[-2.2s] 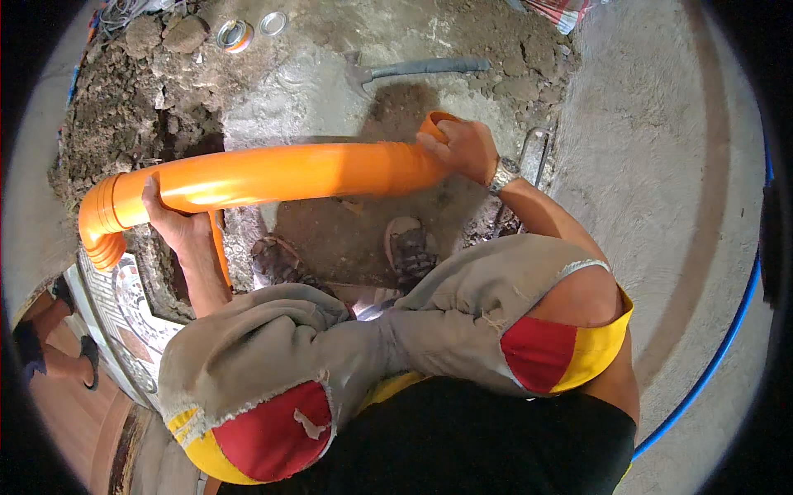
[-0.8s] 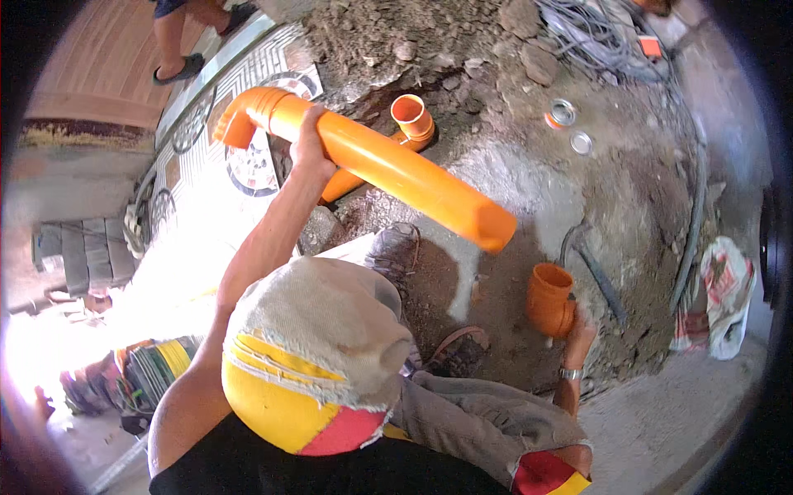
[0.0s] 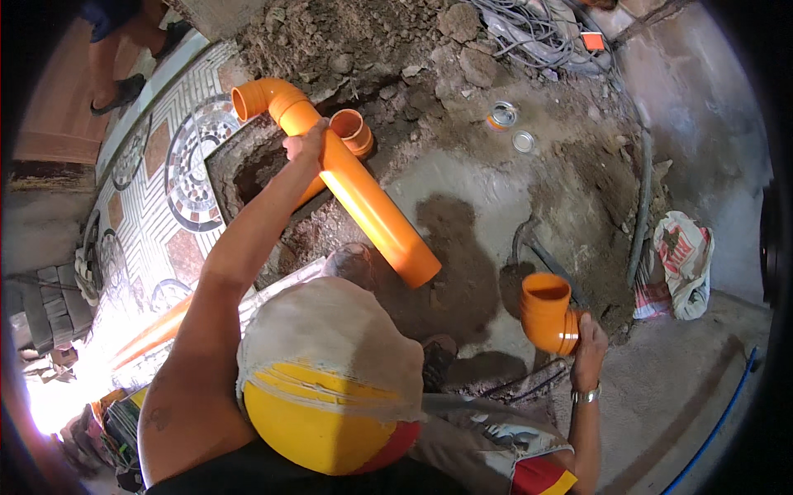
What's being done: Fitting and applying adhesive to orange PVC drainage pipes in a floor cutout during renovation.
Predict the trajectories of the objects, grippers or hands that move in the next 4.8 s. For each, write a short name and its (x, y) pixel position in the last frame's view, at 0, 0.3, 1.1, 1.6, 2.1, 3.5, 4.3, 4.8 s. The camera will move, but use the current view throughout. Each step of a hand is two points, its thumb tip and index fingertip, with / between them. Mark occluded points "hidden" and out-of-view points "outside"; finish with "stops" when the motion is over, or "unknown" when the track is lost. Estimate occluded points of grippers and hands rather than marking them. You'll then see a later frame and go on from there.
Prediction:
orange PVC elbow fitting: (549, 317) (508, 206) (396, 111) (413, 111) (433, 100) (442, 97) (447, 103) (443, 96)
left hand: (327, 124)/(303, 139) (319, 140)/(295, 132) (395, 131)/(394, 96) (412, 117)/(406, 98) (432, 112)/(430, 86) (438, 103)/(442, 87) (444, 90)/(446, 104) (436, 83)/(441, 97)
right hand: (587, 315)/(575, 326) (543, 226)/(529, 222) (471, 114)/(469, 125) (510, 128)/(506, 136) (510, 128)/(516, 128) (518, 138)/(511, 130) (516, 131)/(511, 128) (510, 144)/(505, 127)

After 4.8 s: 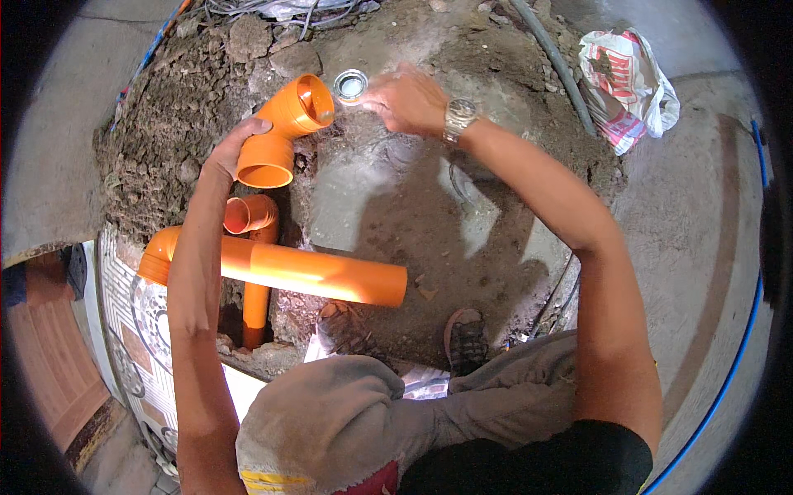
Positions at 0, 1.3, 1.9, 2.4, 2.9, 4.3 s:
long orange PVC pipe with bent end: (273, 265) (273, 265) (273, 265) (273, 265) (261, 278) (196, 159)
orange PVC elbow fitting: (283, 126) (291, 131) (380, 161) (385, 169) stops
left hand: (267, 121)/(287, 123) (286, 139)/(292, 106) (380, 167)/(376, 149) (265, 280)/(261, 272) (232, 273)/(238, 261) (168, 166)/(176, 158)
right hand: (379, 111)/(363, 99) (364, 102)/(358, 98) (478, 65)/(482, 76) (465, 102)/(463, 111) (394, 68)/(396, 67) (383, 98)/(383, 95)

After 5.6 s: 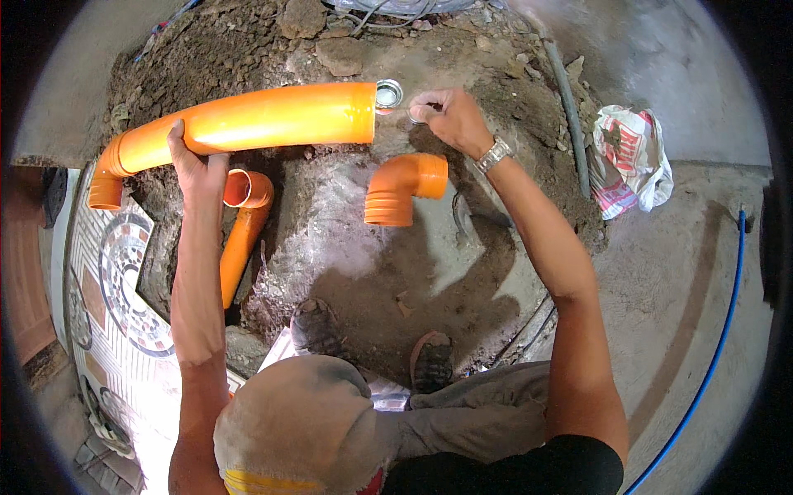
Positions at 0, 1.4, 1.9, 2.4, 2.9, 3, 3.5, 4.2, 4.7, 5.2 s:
long orange PVC pipe with bent end: (226, 124) (217, 128) (221, 128) (225, 120) (222, 126) (221, 125) (232, 122) (221, 135) (209, 144) (185, 160)
orange PVC elbow fitting: (401, 183) (401, 183) (401, 183) (401, 183) (401, 183) (401, 183) (401, 183) (401, 183) (394, 186) (484, 154)
thin adhesive applicator stick: (394, 111) (407, 100) (386, 91) (392, 105) (388, 92) (387, 90) (400, 99) (376, 88) stops
left hand: (180, 122)/(196, 116) (180, 128)/(196, 120) (190, 120)/(203, 115) (182, 116)/(197, 108) (184, 120)/(199, 115) (182, 119)/(196, 114) (188, 118)/(204, 112) (173, 137)/(191, 129) (162, 145)/(179, 136) (168, 152)/(171, 138)
right hand: (414, 112)/(413, 107) (428, 97)/(430, 94) (417, 100)/(418, 96) (410, 110)/(408, 110) (420, 101)/(419, 101) (421, 102)/(421, 98) (419, 102)/(417, 100) (413, 100)/(413, 96) (414, 182)/(387, 147) (482, 174)/(484, 124)

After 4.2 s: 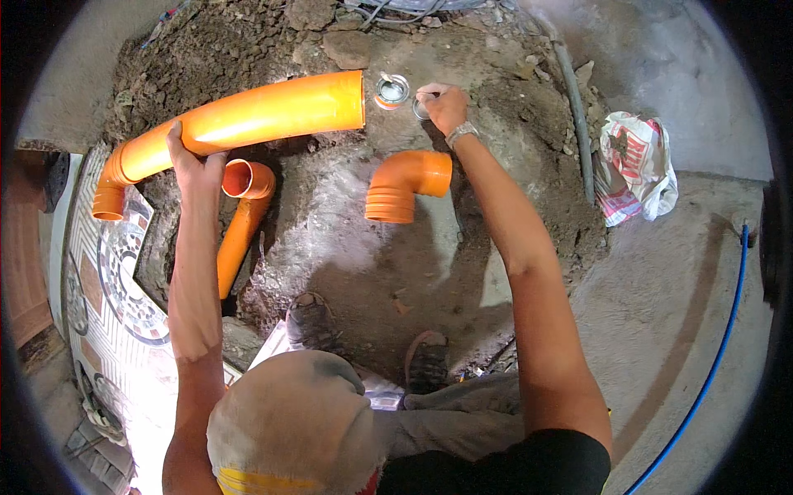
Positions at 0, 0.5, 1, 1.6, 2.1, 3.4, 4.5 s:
long orange PVC pipe with bent end: (226, 123) (212, 129) (196, 138) (261, 104) (260, 113) (221, 62) (291, 13)
orange PVC elbow fitting: (404, 179) (399, 181) (492, 154) (521, 136) (517, 144) (507, 209) (422, 245)
left hand: (178, 123)/(196, 115) (167, 130)/(184, 122) (172, 137)/(175, 123) (168, 125)/(183, 91) (178, 135)/(193, 100) (140, 48)/(189, 6) outside
right hand: (422, 96)/(422, 92) (419, 179)/(394, 142) (489, 173)/(493, 124) (530, 121)/(497, 107) (515, 130)/(488, 119) (485, 246)/(515, 179) (344, 281)/(431, 195)

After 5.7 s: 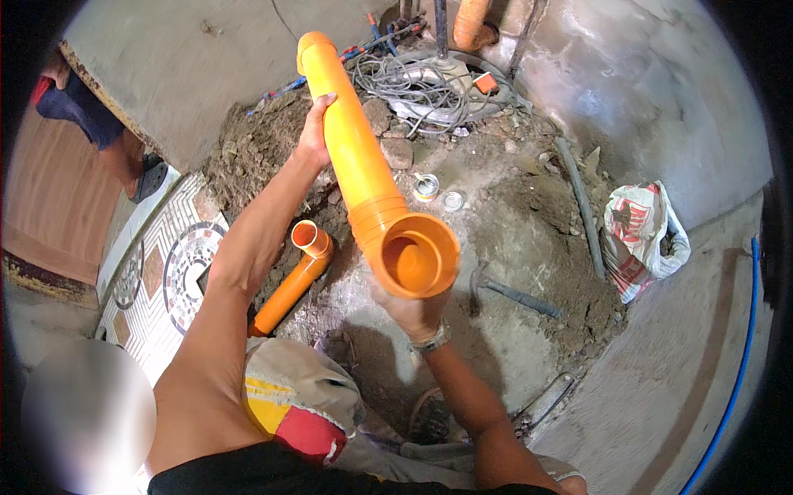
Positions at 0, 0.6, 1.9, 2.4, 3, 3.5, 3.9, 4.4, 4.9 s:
long orange PVC pipe with bent end: (346, 124) (309, 241) (387, 214) (404, 212) (401, 220) (395, 219) (392, 221) (390, 217) (385, 219)
orange PVC elbow fitting: (404, 245) (466, 263) (541, 202) (538, 203) (526, 221) (530, 220) (539, 216) (538, 207) (536, 208)
left hand: (334, 96)/(351, 100) (287, 221)/(302, 220) (392, 217)/(399, 208) (395, 214)/(405, 205) (390, 223)/(396, 214) (398, 224)/(403, 216) (289, 223)/(286, 218) (292, 211)/(290, 206) (291, 215)/(291, 209)
right hand: (374, 278)/(411, 234) (475, 253)/(475, 240) (542, 217)/(552, 198) (538, 215)/(548, 192) (549, 233)/(560, 217) (457, 242)/(448, 202) (460, 238)/(449, 201) (453, 229)/(438, 193) (453, 234)/(438, 195)

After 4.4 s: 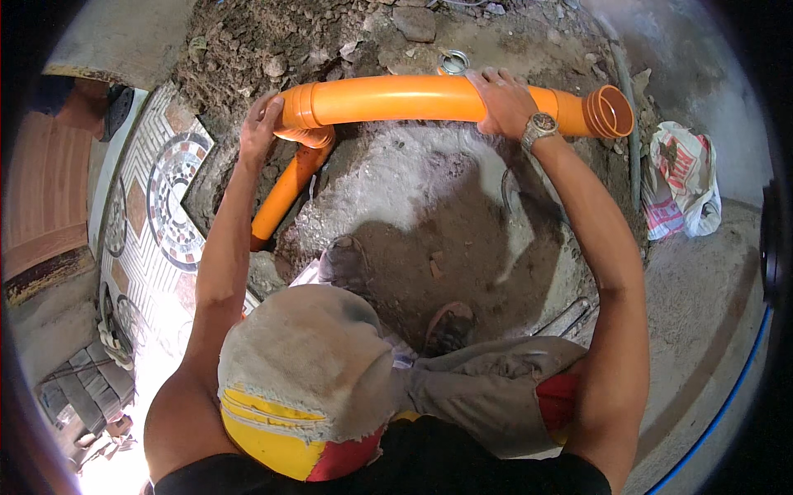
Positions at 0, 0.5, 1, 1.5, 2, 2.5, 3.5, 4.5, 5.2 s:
long orange PVC pipe with bent end: (406, 98) (400, 101) (419, 110) (414, 116) (431, 123) (442, 123) (481, 136) (491, 144) (481, 146)
orange PVC elbow fitting: (592, 114) (590, 114) (571, 125) (573, 142) (590, 154) (580, 148) (570, 137) (572, 144) (573, 155)
left hand: (278, 100)/(276, 95) (278, 105)/(277, 97) (307, 138)/(293, 99) (306, 143)/(303, 99) (326, 141)/(320, 102) (332, 145)/(329, 112) (577, 135)/(569, 134) (575, 136)/(564, 132) (570, 152)/(559, 149)
right hand: (485, 118)/(469, 72) (485, 123)/(469, 75) (472, 129)/(461, 90) (473, 143)/(465, 103) (596, 163)/(619, 120) (571, 155)/(603, 139) (583, 142)/(580, 123) (590, 144)/(587, 136) (588, 159)/(597, 145)

